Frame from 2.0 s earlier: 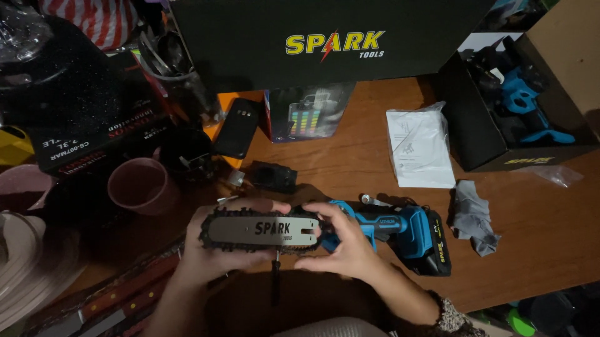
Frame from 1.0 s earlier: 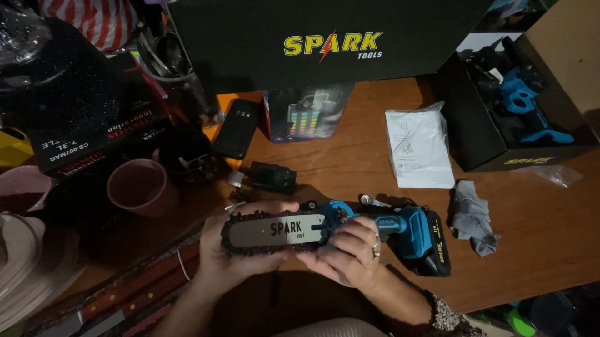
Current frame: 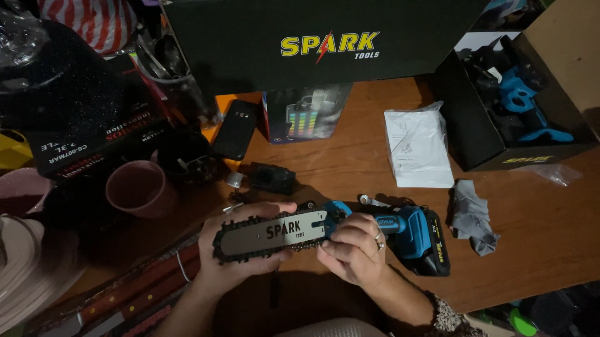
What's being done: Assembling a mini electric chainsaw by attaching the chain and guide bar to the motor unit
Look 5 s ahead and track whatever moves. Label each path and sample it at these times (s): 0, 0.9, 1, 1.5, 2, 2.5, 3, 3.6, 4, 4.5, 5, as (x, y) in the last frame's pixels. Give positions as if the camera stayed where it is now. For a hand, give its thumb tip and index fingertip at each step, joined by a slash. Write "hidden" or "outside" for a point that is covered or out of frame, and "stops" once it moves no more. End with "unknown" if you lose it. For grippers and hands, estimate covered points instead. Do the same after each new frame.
SPARK guide bar with chain: (273, 233) (271, 245) (271, 245) (267, 251) (266, 251) (270, 245) (282, 237) (270, 248) (272, 247) stops
left hand: (289, 256)/(279, 211) (293, 258)/(280, 225) (295, 262)/(281, 223) (284, 272)/(279, 230) (280, 274)/(277, 229) (281, 268)/(278, 231) (281, 256)/(269, 223) (263, 272)/(251, 241) (266, 268)/(255, 239) (267, 269)/(256, 241) (268, 276)/(257, 249)
right hand: (318, 244)/(327, 244) (318, 246)/(327, 244) (318, 244)/(327, 243) (319, 252)/(333, 209) (316, 258)/(322, 217) (323, 260)/(332, 219) (332, 252)/(328, 216) (321, 251)/(321, 209) (322, 250)/(319, 213) (324, 251)/(318, 216) (324, 251)/(315, 223)

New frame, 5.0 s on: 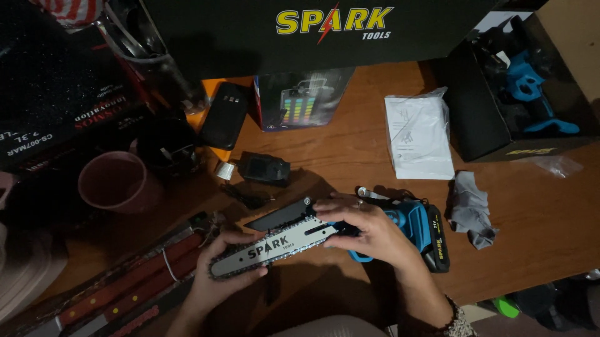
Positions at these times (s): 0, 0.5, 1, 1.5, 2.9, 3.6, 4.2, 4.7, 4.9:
left hand: (265, 271)/(254, 243) (261, 268)/(253, 237) (260, 266)/(251, 235) (262, 269)/(252, 239) (261, 268)/(251, 237) (261, 268)/(251, 240) (264, 265)/(254, 235) (265, 267)/(254, 231) (259, 267)/(242, 221)
right hand: (326, 247)/(318, 218) (325, 249)/(317, 219) (324, 250)/(318, 219) (323, 252)/(318, 221) (323, 245)/(324, 208) (325, 245)/(328, 210) (326, 239)/(325, 204) stops

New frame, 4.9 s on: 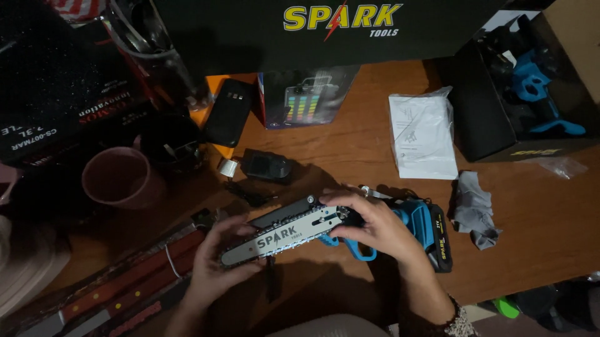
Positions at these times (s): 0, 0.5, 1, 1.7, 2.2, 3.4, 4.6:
left hand: (261, 265)/(244, 219) (239, 235)/(245, 218) (265, 229)/(279, 215) (267, 217)/(265, 203) (276, 259)/(268, 232) (279, 258)/(276, 239) (291, 281)/(274, 226)
right hand: (331, 236)/(326, 204) (333, 237)/(325, 210) (329, 237)/(327, 212) (328, 241)/(327, 218) (332, 236)/(334, 223) (330, 235)/(331, 227) (331, 236)/(328, 216)

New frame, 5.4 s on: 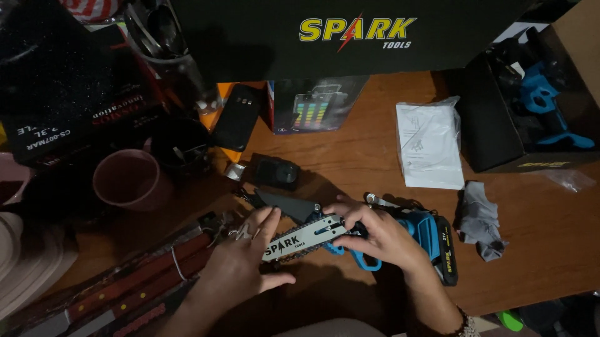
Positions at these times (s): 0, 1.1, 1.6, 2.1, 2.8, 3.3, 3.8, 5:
SPARK guide bar with chain: (291, 244) (294, 254) (352, 232) (381, 162) (365, 174) stops
black-handled screwdriver: (290, 276) (290, 276) (290, 276) (290, 276) (269, 265) (278, 269) (282, 259) (284, 239)
blue mini chainsaw motor unit: (408, 229) (408, 229) (408, 229) (408, 229) (408, 229) (408, 229) (374, 229) (370, 225)
left hand: (293, 280)/(275, 211) (292, 274)/(277, 210) (277, 281)/(274, 216) (281, 287)/(285, 230) (278, 272)/(275, 256) (284, 275)/(271, 271) (287, 258)/(281, 252) (285, 262)/(285, 244)
right hand: (338, 244)/(349, 229) (337, 255)/(345, 241) (413, 255)/(439, 243) (414, 180)/(436, 164) (412, 184)/(409, 167) (304, 300)/(298, 286) (327, 248)/(349, 221) (337, 249)/(339, 230)

